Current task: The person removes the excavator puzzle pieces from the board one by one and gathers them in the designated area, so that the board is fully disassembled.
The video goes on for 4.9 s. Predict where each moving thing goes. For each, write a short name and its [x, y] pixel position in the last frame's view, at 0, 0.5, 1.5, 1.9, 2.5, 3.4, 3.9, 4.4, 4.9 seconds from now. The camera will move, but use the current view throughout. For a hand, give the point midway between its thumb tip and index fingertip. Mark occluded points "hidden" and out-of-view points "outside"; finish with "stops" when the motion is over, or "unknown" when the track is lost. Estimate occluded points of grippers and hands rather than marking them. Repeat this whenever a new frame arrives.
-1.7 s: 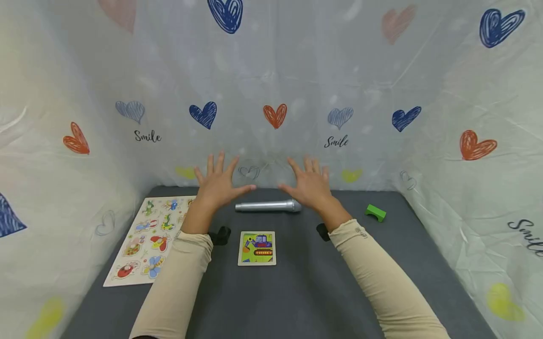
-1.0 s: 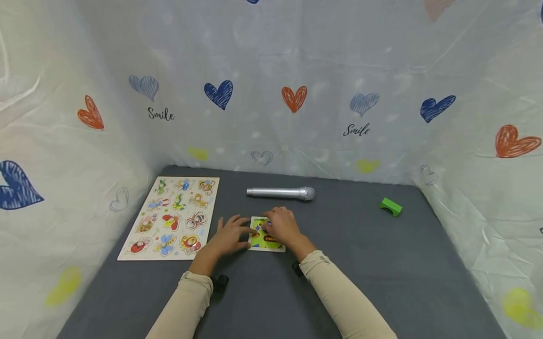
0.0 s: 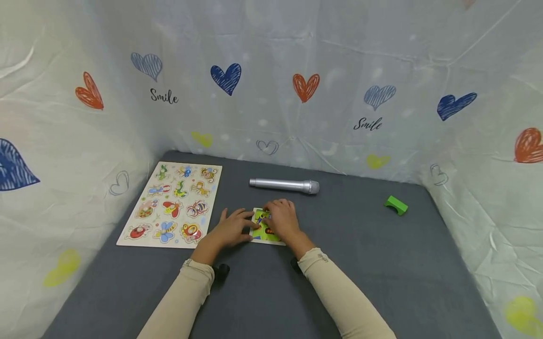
green corner puzzle piece with excavator arm: [260, 216] [264, 210] [306, 219] [311, 218] stops
green and purple edge puzzle piece: [270, 218] [270, 218] [270, 218] [270, 218] [268, 216] [284, 210] [321, 220] stops
right hand: [261, 215] [269, 210] [299, 213] [271, 216] [264, 216] [284, 206] [320, 216] [319, 214] [275, 220]

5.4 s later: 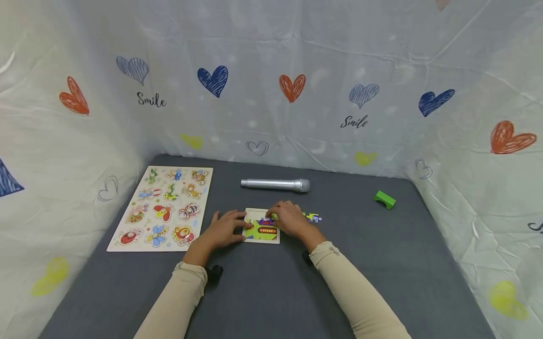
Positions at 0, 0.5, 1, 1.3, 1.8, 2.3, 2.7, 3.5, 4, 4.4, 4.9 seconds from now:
green corner puzzle piece with purple cab: [272, 217] [273, 217] [274, 218] [274, 217] [324, 212] [327, 218] stops
green puzzle piece with orange bucket: [251, 225] [251, 225] [251, 225] [251, 225] [251, 225] [251, 225] [251, 225] [252, 224] [279, 217] [303, 226] [301, 227]
right hand: [267, 220] [268, 218] [267, 221] [268, 219] [318, 212] [321, 217] [268, 220] [253, 221] [279, 213] [304, 222] [297, 222]

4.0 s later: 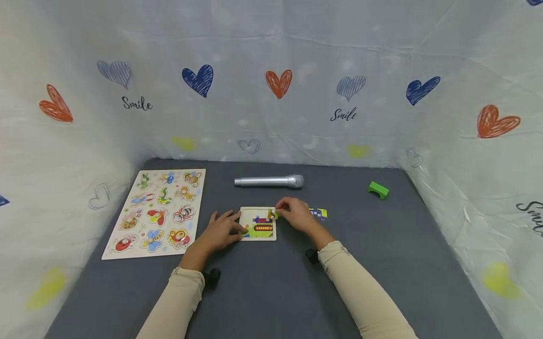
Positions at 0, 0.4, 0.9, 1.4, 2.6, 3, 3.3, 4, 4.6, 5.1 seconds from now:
green puzzle piece with orange bucket: [273, 215] [298, 222] stops
purple and red center puzzle piece: [258, 223] [258, 223] [258, 223] [258, 223] [259, 218] [305, 218] [309, 222] stops
puzzle piece with purple cab and red track: [268, 224] [268, 224] [268, 224] [268, 224] [268, 224] [268, 224] [268, 224] [268, 224] [267, 223] [287, 212]
right hand: [273, 211] [298, 218] [291, 218] [257, 218] [261, 217] [306, 217] [313, 220] [271, 222] [268, 222] [289, 212]

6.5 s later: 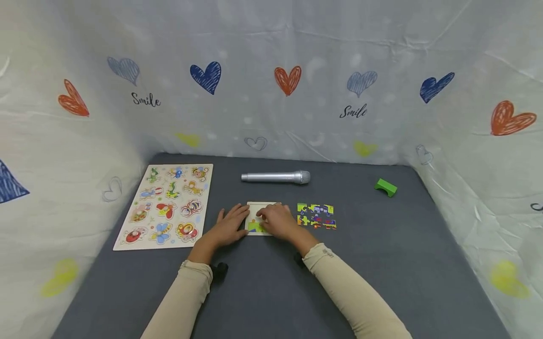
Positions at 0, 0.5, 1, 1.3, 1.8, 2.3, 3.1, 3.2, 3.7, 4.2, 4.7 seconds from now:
green corner puzzle piece with blue patch: [253, 227] [253, 227] [253, 226] [259, 223] [305, 230] [304, 233] hidden hidden hidden hidden [303, 235]
green edge puzzle piece with track section: [263, 229] [263, 229] [263, 229] [263, 229] [263, 229] [263, 229] [263, 229] [263, 229] [262, 226] [262, 227] [310, 222]
right hand: [257, 220] [252, 222] [251, 219] [257, 215] [302, 222] [302, 225] [263, 225] [263, 225] [263, 225] [262, 222] [310, 218]

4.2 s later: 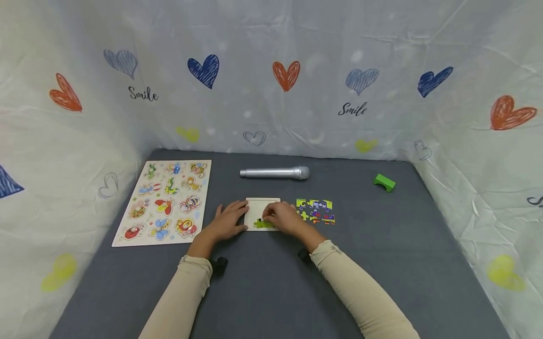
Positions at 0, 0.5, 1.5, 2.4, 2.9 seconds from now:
green edge puzzle piece with track section: [261, 223] [309, 218] [316, 233] stops
green corner puzzle piece with red track: [271, 225] [271, 225] [271, 225] [273, 223] [319, 222]
right hand: [261, 218] [309, 214] [283, 219] [271, 217] [317, 215]

